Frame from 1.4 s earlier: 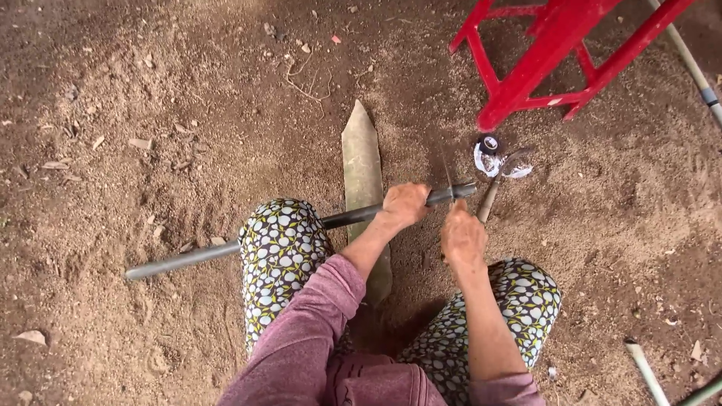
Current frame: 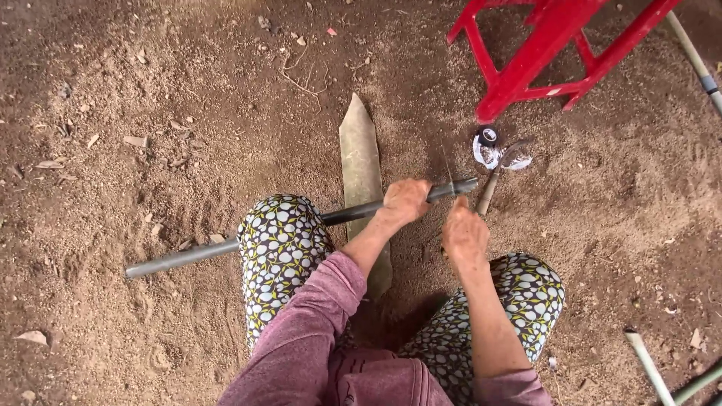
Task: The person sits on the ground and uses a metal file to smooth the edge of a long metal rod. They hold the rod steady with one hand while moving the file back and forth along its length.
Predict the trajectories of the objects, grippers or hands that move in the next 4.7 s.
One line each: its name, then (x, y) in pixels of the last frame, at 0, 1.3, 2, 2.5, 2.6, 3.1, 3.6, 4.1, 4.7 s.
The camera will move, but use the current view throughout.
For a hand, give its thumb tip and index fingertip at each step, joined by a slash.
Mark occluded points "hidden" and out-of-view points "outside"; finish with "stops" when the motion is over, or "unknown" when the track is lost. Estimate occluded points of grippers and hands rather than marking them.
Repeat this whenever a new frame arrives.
long gray plastic pipe: (332, 218) (325, 206) stops
thin hacksaw blade: (449, 171) (470, 150) (459, 190) (459, 180) (455, 178) (454, 183) (456, 171) (453, 176) (482, 148)
left hand: (425, 196)/(420, 192) (432, 191)/(423, 186) (439, 198)/(430, 190) (434, 186)/(423, 181) (433, 182)/(421, 177) (430, 180)/(418, 178) (422, 179)/(415, 177) (422, 175)/(417, 181) (434, 187)/(429, 180)
right hand: (464, 211)/(455, 214) (483, 223)/(469, 231) (468, 228)/(466, 234) (472, 216)/(463, 220) (473, 219)/(463, 219) (472, 225)/(462, 228) (468, 198)/(460, 202) (472, 201)/(461, 216) (484, 218)/(471, 224)

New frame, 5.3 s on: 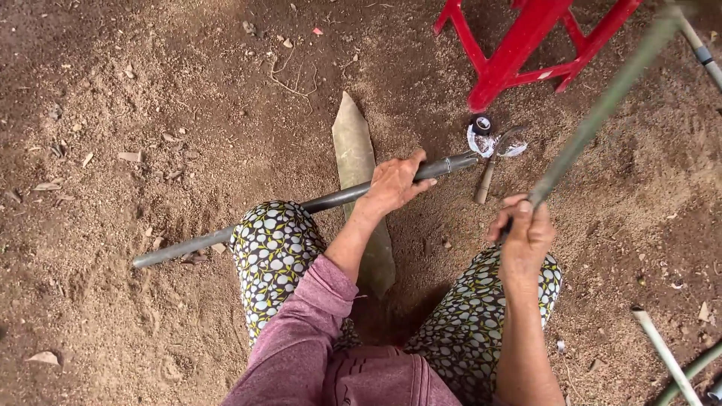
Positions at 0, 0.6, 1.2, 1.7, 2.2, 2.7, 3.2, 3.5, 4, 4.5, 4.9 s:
long gray plastic pipe: (315, 205) (322, 206) (325, 209) (326, 213) (324, 211) (331, 215) (323, 210) stops
thin hacksaw blade: (598, 115) (458, 166) (459, 173) (455, 175) (454, 178) (455, 174) (451, 176) (454, 175) (453, 172) (450, 168) (447, 163)
left hand: (429, 180)/(422, 167) (437, 179)/(427, 172) (434, 188)/(431, 179) (433, 192)/(430, 182) (433, 190)/(428, 180) (436, 194)/(431, 184) (433, 182)/(423, 174) (436, 186)/(427, 182) (431, 188)/(423, 182) (429, 187)/(423, 181) (428, 182)/(421, 177)
right hand: (525, 202)/(504, 201) (471, 200)/(465, 205) (470, 204)/(464, 206) (467, 203)/(461, 203) (468, 211)/(462, 216) (470, 197)/(462, 204) (471, 206)/(460, 219) (473, 202)/(460, 214) (470, 202)/(459, 216) (467, 200)/(459, 212) (466, 208)/(463, 209)

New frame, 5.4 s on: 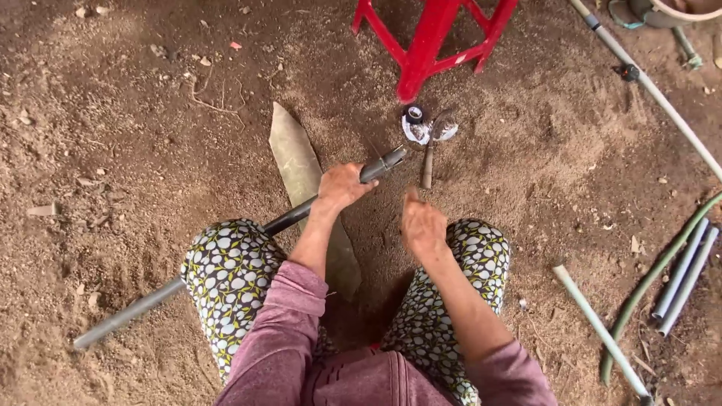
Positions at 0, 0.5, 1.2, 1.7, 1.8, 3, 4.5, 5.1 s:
long gray plastic pipe: (274, 227) (278, 222) (280, 231) (277, 225) (274, 225) (272, 221) (273, 222) (233, 209)
thin hacksaw blade: (385, 164) (383, 152) (390, 162) (387, 162) (384, 160) (392, 131) (484, 129) (461, 104)
left hand: (371, 184)/(364, 178) (373, 181)/(367, 172) (376, 184)/(369, 177) (372, 181)/(365, 174) (371, 182)/(364, 174) (363, 175)/(348, 177) (363, 181)/(352, 177) (347, 138)/(334, 137)
right hand: (411, 201)/(411, 196) (404, 185)/(408, 190) (407, 189)/(409, 197) (408, 194)/(411, 202) (415, 199)/(411, 211) (417, 181)/(407, 185) (456, 159)/(444, 151) (449, 161)/(431, 159)

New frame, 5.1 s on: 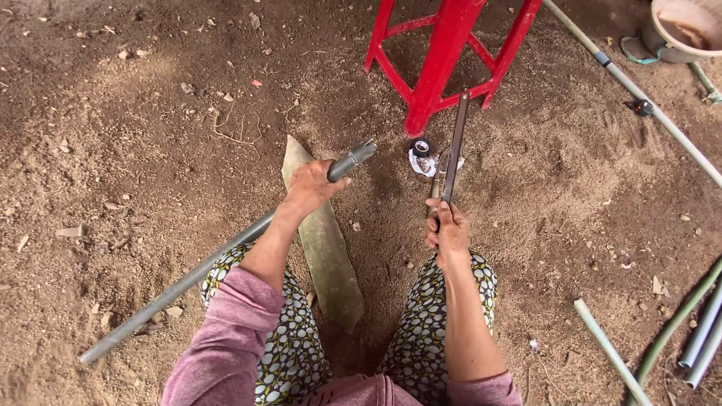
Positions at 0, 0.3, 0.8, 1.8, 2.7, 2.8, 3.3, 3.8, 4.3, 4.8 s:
long gray plastic pipe: (235, 245) (234, 251) (244, 253) (239, 254) (244, 244) (243, 249) (256, 243) (250, 242) (263, 245) (251, 247)
thin hacksaw blade: (456, 150) (437, 138) (393, 162) (370, 176) (362, 173) (362, 184) stops
left hand: (346, 179)/(335, 178) (342, 175)/(332, 172) (355, 184)/(345, 177) (357, 186)/(347, 183) (346, 185)/(333, 193) (342, 185)/(330, 192) (352, 185)/(339, 192) (346, 183)/(338, 188) (351, 198)/(345, 196) (350, 185)/(340, 189)
right hand: (444, 204)/(428, 201) (431, 202)/(417, 204) (400, 196)/(395, 199) (393, 203)/(389, 210) (382, 203)/(381, 216) (381, 207)/(382, 223) (381, 199)/(380, 211) (380, 205)/(378, 216) (383, 197)/(380, 209) (385, 207)/(384, 214)

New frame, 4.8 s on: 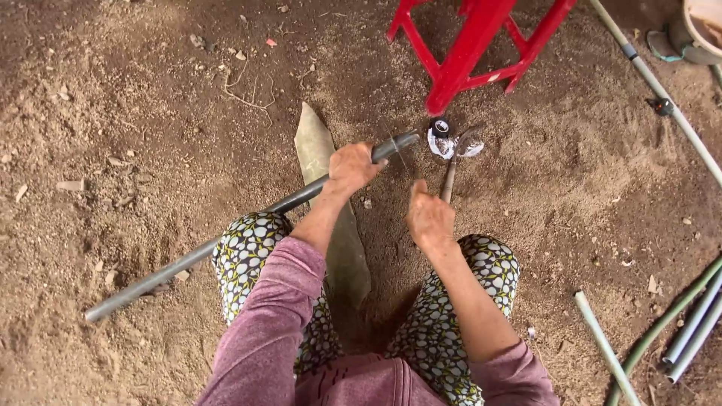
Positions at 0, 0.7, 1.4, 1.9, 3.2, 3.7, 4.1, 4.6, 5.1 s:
long gray plastic pipe: (272, 210) (271, 208) (286, 214) (289, 229) (279, 225) (276, 225) (274, 225) (280, 225) (281, 225)
thin hacksaw blade: (399, 153) (399, 156) (469, 98) (452, 109) (449, 121) (477, 91) (473, 101) (466, 104) (452, 99)
left hand: (379, 155)/(368, 157) (372, 157)/(367, 158) (396, 168)/(384, 165) (408, 183)/(396, 178) (396, 173)/(386, 165) (393, 175)/(384, 163) (391, 176)/(383, 162) (397, 174)/(389, 161) (398, 175)/(390, 163)
right hand: (418, 181)/(415, 188) (419, 183)/(412, 191) (463, 162)/(443, 169) (448, 155)/(433, 162) (430, 175)/(428, 177) (436, 169)/(433, 167) (431, 174)/(432, 173) (435, 173)/(431, 176) (433, 166)/(428, 172)

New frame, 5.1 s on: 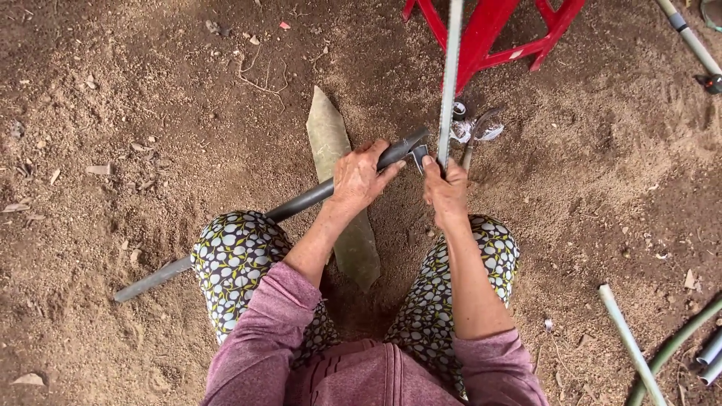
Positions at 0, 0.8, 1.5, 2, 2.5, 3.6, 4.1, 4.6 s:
long gray plastic pipe: (278, 214) (276, 216) (270, 205) (274, 207) (281, 209) (286, 206) (292, 206) (283, 205)
thin hacksaw blade: (450, 85) (444, 106) (484, 124) hidden hidden (401, 141) (404, 145) (402, 158)
left hand: (395, 165)/(388, 153) (390, 166)/(383, 155) (381, 148)/(373, 136) (383, 158)/(379, 146) (390, 167)/(382, 150) (387, 164)/(383, 152) (392, 164)/(385, 156) (386, 163)/(377, 156)
right hand: (431, 156)/(426, 162) (427, 175)/(426, 181) (457, 194)/(453, 198) (674, 364)/(693, 350) (615, 376)/(630, 374) (430, 188)/(423, 189) (424, 182)/(420, 182) (428, 194)/(424, 192)

